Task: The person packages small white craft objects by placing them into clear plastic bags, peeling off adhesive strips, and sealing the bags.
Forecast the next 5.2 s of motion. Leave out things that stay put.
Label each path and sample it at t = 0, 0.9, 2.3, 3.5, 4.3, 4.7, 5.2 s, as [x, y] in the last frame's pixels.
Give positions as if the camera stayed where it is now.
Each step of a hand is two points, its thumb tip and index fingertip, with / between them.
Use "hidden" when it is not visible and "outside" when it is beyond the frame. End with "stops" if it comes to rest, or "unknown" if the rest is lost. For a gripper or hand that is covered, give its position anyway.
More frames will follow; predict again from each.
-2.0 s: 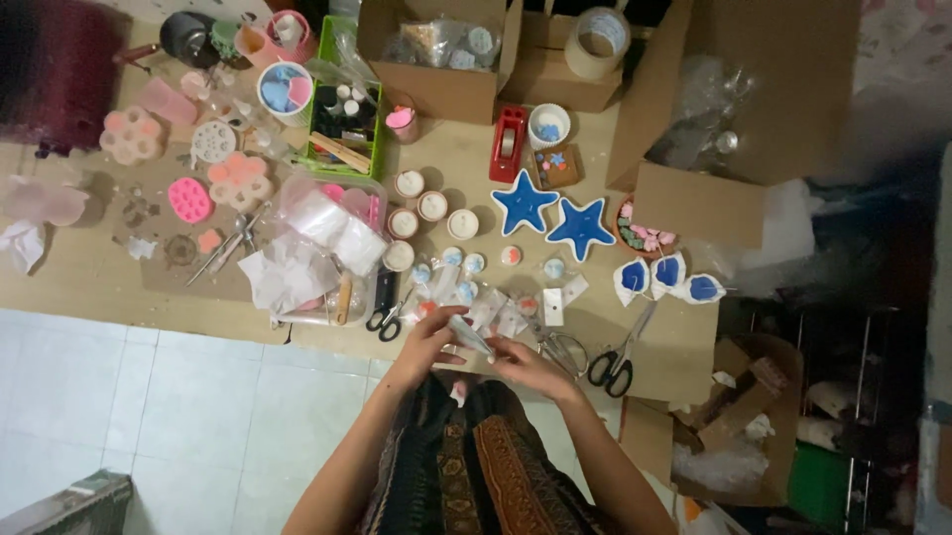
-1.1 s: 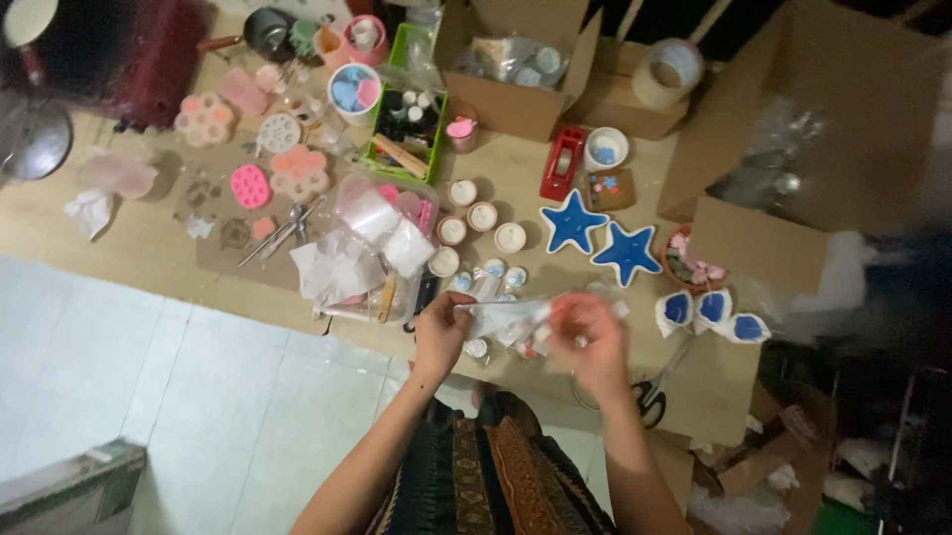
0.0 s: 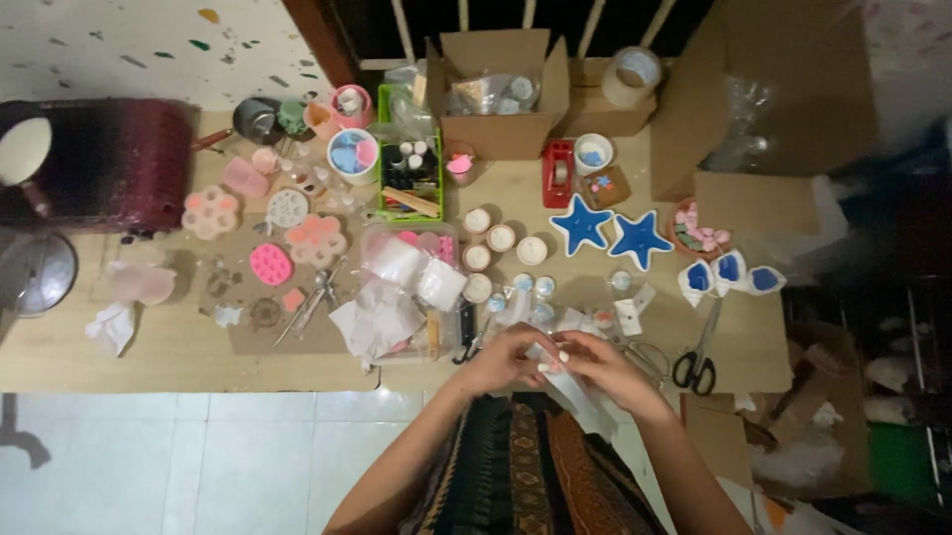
stack of white paper slips: [573, 394] [566, 396] [585, 371] [603, 334] [595, 344] [612, 383] [594, 344]
clear plastic bag with white header: hidden [436, 271] hidden [546, 240] [540, 223] [550, 241] [543, 263]
left hand: [544, 368]/[557, 354] [443, 297]/[442, 276] [462, 303]/[462, 303] [556, 307]/[563, 302] [580, 269]/[575, 272] [590, 312]/[594, 282] [574, 311]/[570, 292]
right hand: [561, 355]/[551, 340] [562, 363]/[559, 356] [605, 345]/[588, 317] [608, 309]/[603, 272] [595, 344]/[612, 311] [599, 347]/[632, 294] [610, 357]/[617, 319]

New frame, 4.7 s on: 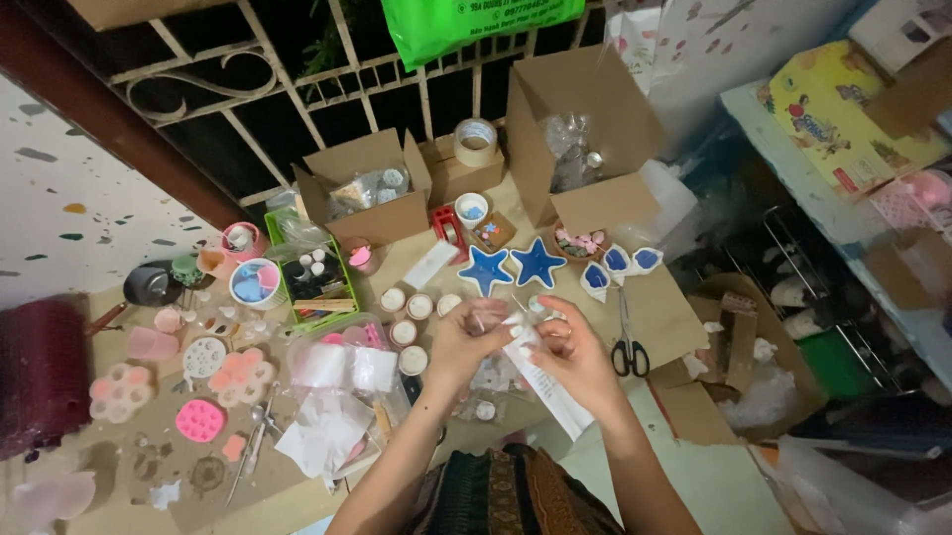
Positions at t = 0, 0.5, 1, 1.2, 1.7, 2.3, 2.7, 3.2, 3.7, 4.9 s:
stack of white paper slips: [547, 380] [527, 357] [528, 358] [521, 357] [527, 352] [545, 365] [548, 367] [571, 358] [571, 327] [571, 327]
small white candle with orange top: hidden hidden hidden hidden hidden hidden hidden [446, 339] [476, 318] [508, 359]
clear plastic bag with white header: [454, 288] [461, 310] [469, 324] [473, 326] [489, 338] [506, 349] [507, 350] [440, 339] [471, 322] [511, 356]
left hand: [508, 331]/[503, 307] [502, 338]/[494, 325] [487, 332]/[485, 332] [505, 343]/[504, 335] [491, 343]/[492, 332] [498, 364]/[504, 360] [497, 361]/[501, 359] [441, 354]/[434, 358] [470, 337]/[466, 327] [499, 350]/[503, 345]
right hand: [529, 357]/[535, 303] [544, 363]/[537, 329] [546, 374]/[541, 347] [543, 372]/[537, 352] [560, 365]/[554, 359] [568, 371]/[566, 383] [568, 379]/[579, 342] [604, 365]/[602, 361] [515, 369]/[510, 342] [544, 353]/[537, 345]

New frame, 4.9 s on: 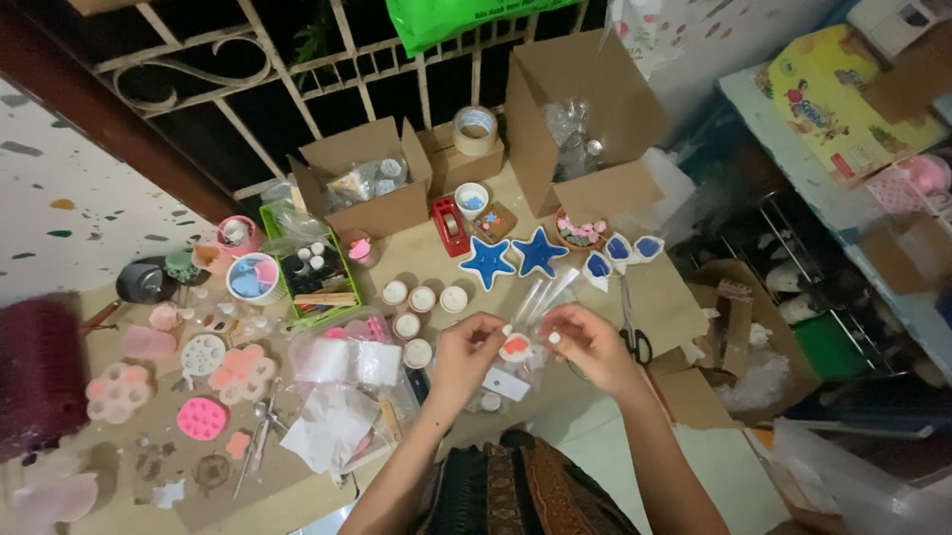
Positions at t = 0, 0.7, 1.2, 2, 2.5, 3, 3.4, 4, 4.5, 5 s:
small white candle with orange top: [515, 348] [448, 365] [461, 371] [723, 319] hidden hidden hidden hidden hidden [646, 278]
clear plastic bag with white header: [518, 345] [451, 356] [470, 361] [718, 308] [809, 267] [739, 268] [721, 261] [741, 259] [722, 269] [646, 269]
left hand: [505, 338]/[508, 333] [424, 347]/[427, 349] [434, 349]/[438, 353] [675, 282]/[682, 263] [791, 287]/[808, 247] [730, 272]/[726, 262] [716, 269]/[711, 261] [739, 261]/[720, 249] [685, 269]/[766, 301] [653, 323]/[650, 296]
right hand: [550, 341]/[543, 333] [506, 348]/[497, 351] [495, 372]/[496, 369] [731, 272]/[770, 221] [818, 260]/[827, 246] [797, 307]/[807, 315] [826, 315]/[841, 312] [794, 277]/[798, 247] [748, 254]/[750, 242] [714, 327]/[710, 312]

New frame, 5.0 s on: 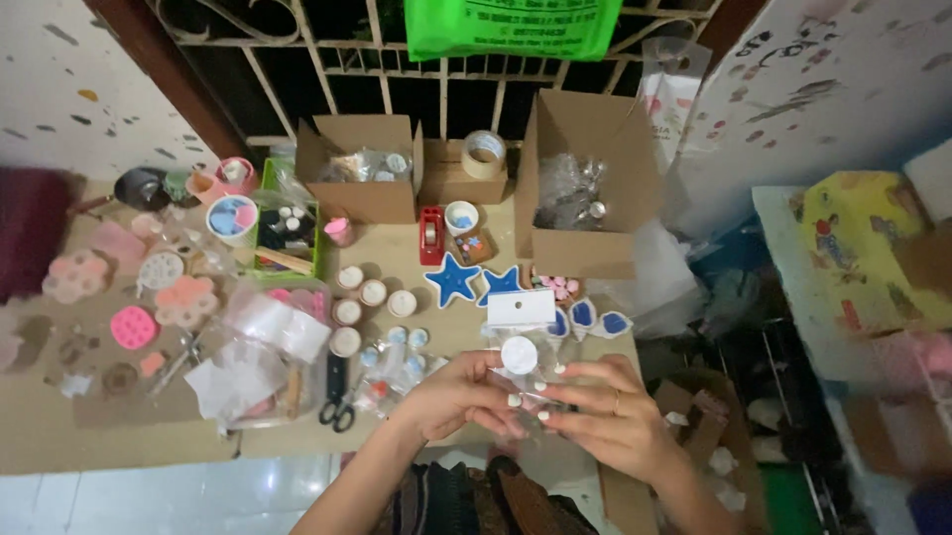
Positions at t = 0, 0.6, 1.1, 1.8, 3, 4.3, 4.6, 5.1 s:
small white candle with orange top: [518, 354] [371, 373] [338, 399] [342, 406] [340, 404] hidden hidden hidden
clear plastic bag with white header: [521, 345] [328, 357] [295, 374] [293, 383] [294, 392] [360, 348] [364, 342] [363, 361]
left hand: [510, 401]/[527, 373] [370, 388]/[380, 355] [331, 379]/[351, 379] [308, 374]/[335, 387] [319, 391]/[327, 409] [258, 409]/[268, 413] [257, 408]/[267, 411] [305, 402]/[317, 409]
right hand: [555, 428]/[549, 412] [376, 404]/[374, 391] [341, 383]/[350, 372] [343, 373]/[351, 368] [362, 376]/[385, 356] [362, 361]/[368, 357] [357, 348]/[365, 348] [389, 370]/[397, 367]

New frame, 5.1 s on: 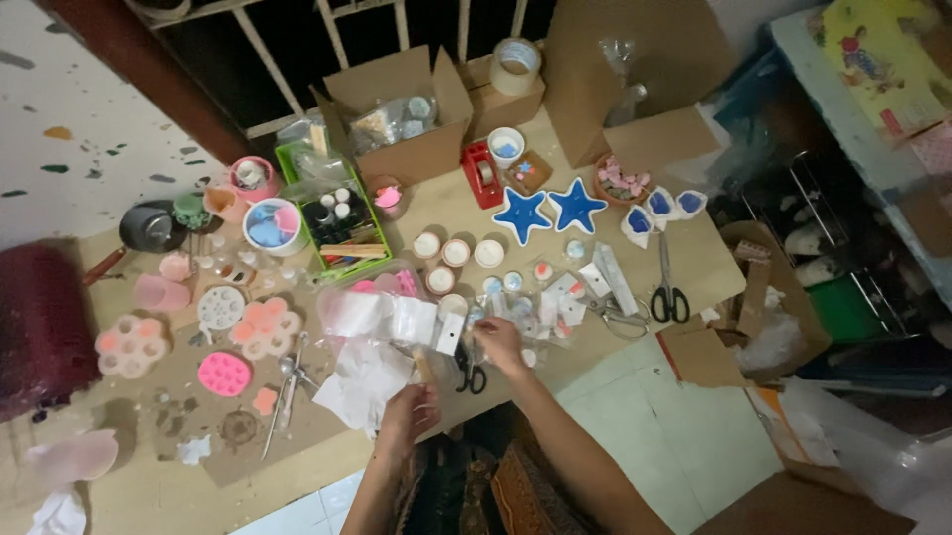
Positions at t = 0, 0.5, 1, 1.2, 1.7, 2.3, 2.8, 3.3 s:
stack of white paper slips: [616, 279] [631, 242] [571, 313] [546, 333] [526, 282] [589, 314] [544, 340] [578, 360]
small white candle with blue top: [512, 281] [512, 281] [512, 281] [517, 283] [539, 261] [516, 318] hidden hidden
left hand: [417, 387]/[429, 389] [467, 374]/[476, 374] [519, 354]/[513, 362] [483, 379]/[479, 384] [452, 341]/[445, 335] [492, 312]/[509, 299] [525, 365]/[516, 329] [465, 355]/[462, 334]
right hand: [473, 329]/[477, 324] [613, 268]/[626, 257] [537, 350]/[534, 325] [524, 293]/[524, 269] [536, 270]/[540, 242] [522, 330]/[536, 305] [539, 367]/[529, 329] [555, 351]/[544, 351]

